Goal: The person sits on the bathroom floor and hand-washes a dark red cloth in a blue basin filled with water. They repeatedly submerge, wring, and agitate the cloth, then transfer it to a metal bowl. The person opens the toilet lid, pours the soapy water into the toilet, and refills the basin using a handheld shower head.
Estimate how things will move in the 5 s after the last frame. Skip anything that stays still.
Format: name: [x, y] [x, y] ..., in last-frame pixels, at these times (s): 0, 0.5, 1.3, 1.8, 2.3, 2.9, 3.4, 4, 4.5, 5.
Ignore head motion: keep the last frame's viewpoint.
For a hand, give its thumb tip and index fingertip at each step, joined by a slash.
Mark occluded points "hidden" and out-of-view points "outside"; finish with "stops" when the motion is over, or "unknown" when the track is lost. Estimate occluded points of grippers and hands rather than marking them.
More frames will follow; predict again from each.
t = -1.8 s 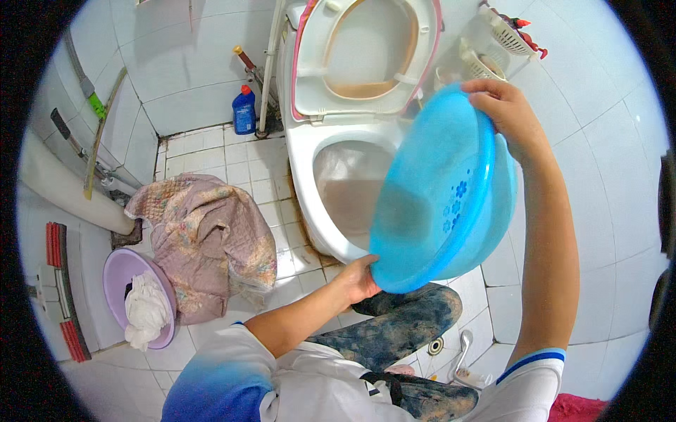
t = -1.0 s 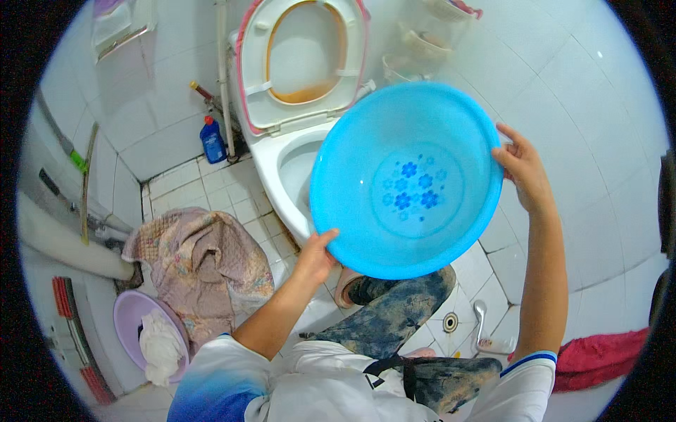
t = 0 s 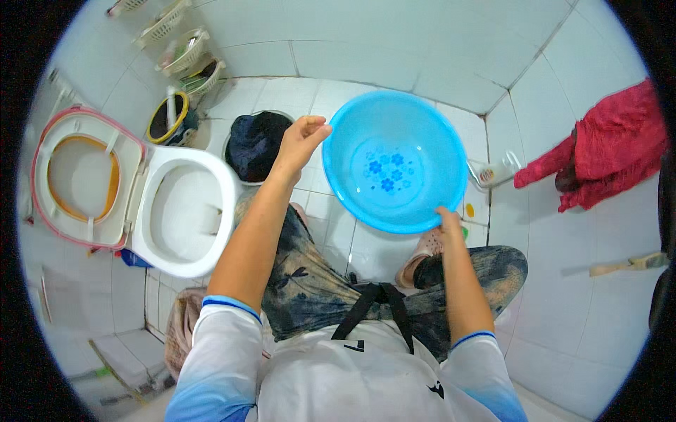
blue plastic basin with flower print: [394, 164] [384, 204] [376, 202] stops
chrome handheld shower head: [472, 172] [472, 172] [457, 151] [415, 133] [365, 179] [357, 180] [361, 169] [397, 168] [405, 175] [394, 189]
left hand: [330, 128]/[325, 121] [384, 153]/[383, 146] [392, 187]/[396, 178] [409, 196]/[410, 184] [393, 194]/[394, 194] [386, 195]/[387, 195] [395, 189]/[395, 191] [435, 192]/[441, 192] [405, 251]/[408, 233] [392, 259]/[397, 240]
right hand: [437, 207]/[437, 208] [421, 243]/[432, 243] [466, 176]/[471, 176] [442, 174]/[448, 169] [515, 164]/[523, 148] unknown

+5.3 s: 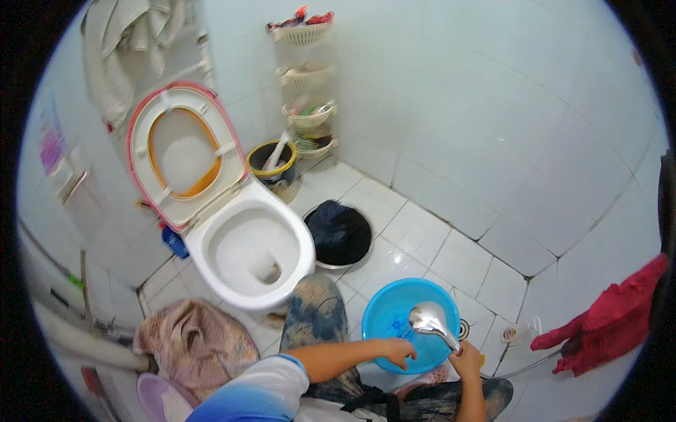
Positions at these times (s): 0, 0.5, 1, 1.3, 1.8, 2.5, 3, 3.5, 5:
chrome handheld shower head: [430, 320] [436, 322] [436, 322] [434, 323] [433, 324] [424, 321] [426, 311] [432, 302] [426, 303]
left hand: [403, 370]/[413, 358] [413, 371]/[422, 361] [412, 372]/[419, 362] [410, 373]/[418, 364] [408, 375]/[415, 366] [402, 372]/[413, 362] [395, 372]/[406, 362] [402, 368]/[413, 358] [430, 332]/[436, 325]

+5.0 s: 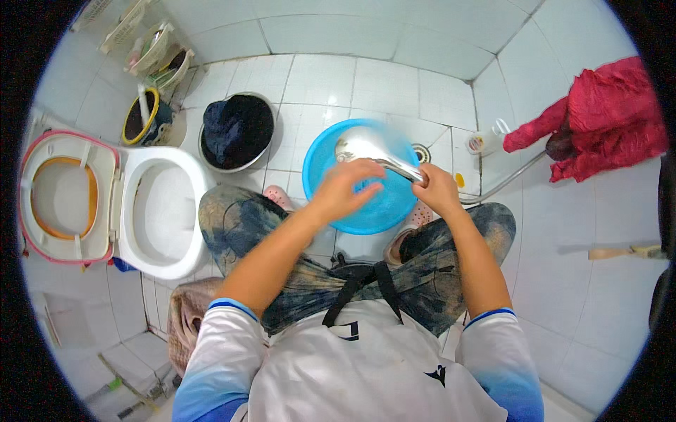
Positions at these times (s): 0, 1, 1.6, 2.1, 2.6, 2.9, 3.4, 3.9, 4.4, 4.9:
chrome handheld shower head: [362, 150] [363, 159] [371, 164] [383, 172] [382, 175] [382, 175] [381, 176] [379, 177] [373, 168] [371, 170]
left hand: [380, 187]/[382, 174] [350, 181]/[365, 133] [374, 192]/[372, 135] [377, 192]/[378, 144] [375, 192]/[380, 148] [374, 193]/[379, 149] [374, 194]/[380, 150] [370, 193]/[377, 153] [361, 186]/[366, 144] [358, 184]/[364, 144]
right hand: [419, 185]/[424, 179] [407, 186]/[409, 180] [397, 187]/[400, 180] [414, 196]/[418, 190] [411, 197]/[415, 188] [412, 196]/[414, 188] [409, 198]/[415, 190] [406, 199]/[414, 193] [400, 188]/[405, 179] [402, 186]/[405, 180]

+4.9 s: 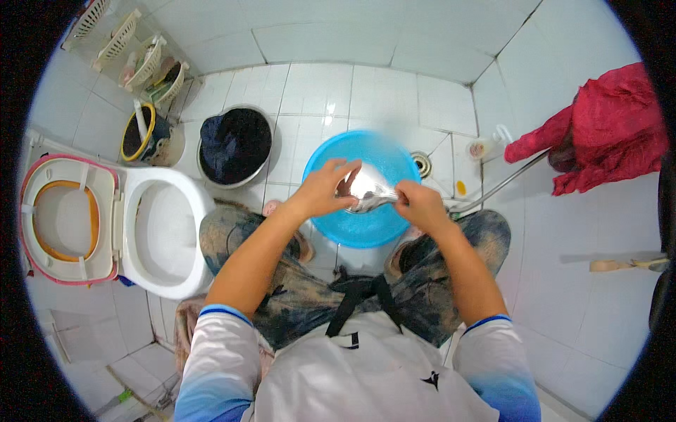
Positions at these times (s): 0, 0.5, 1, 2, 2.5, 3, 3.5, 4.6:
chrome handheld shower head: [367, 189] [364, 185] [364, 187] [362, 189] [359, 186] [374, 166] [379, 162] [376, 167]
left hand: [355, 204]/[358, 163] [352, 203]/[358, 161] [351, 200]/[358, 159] [368, 198]/[358, 157] [345, 166]/[339, 151] [352, 202]/[344, 159] [380, 248]/[395, 222] outside
right hand: [399, 202]/[402, 196] [399, 201]/[402, 192] [398, 202]/[400, 192] [394, 203]/[396, 192] [399, 199]/[401, 188] [412, 187]/[415, 179] [414, 184]/[418, 176] [413, 189]/[416, 179]

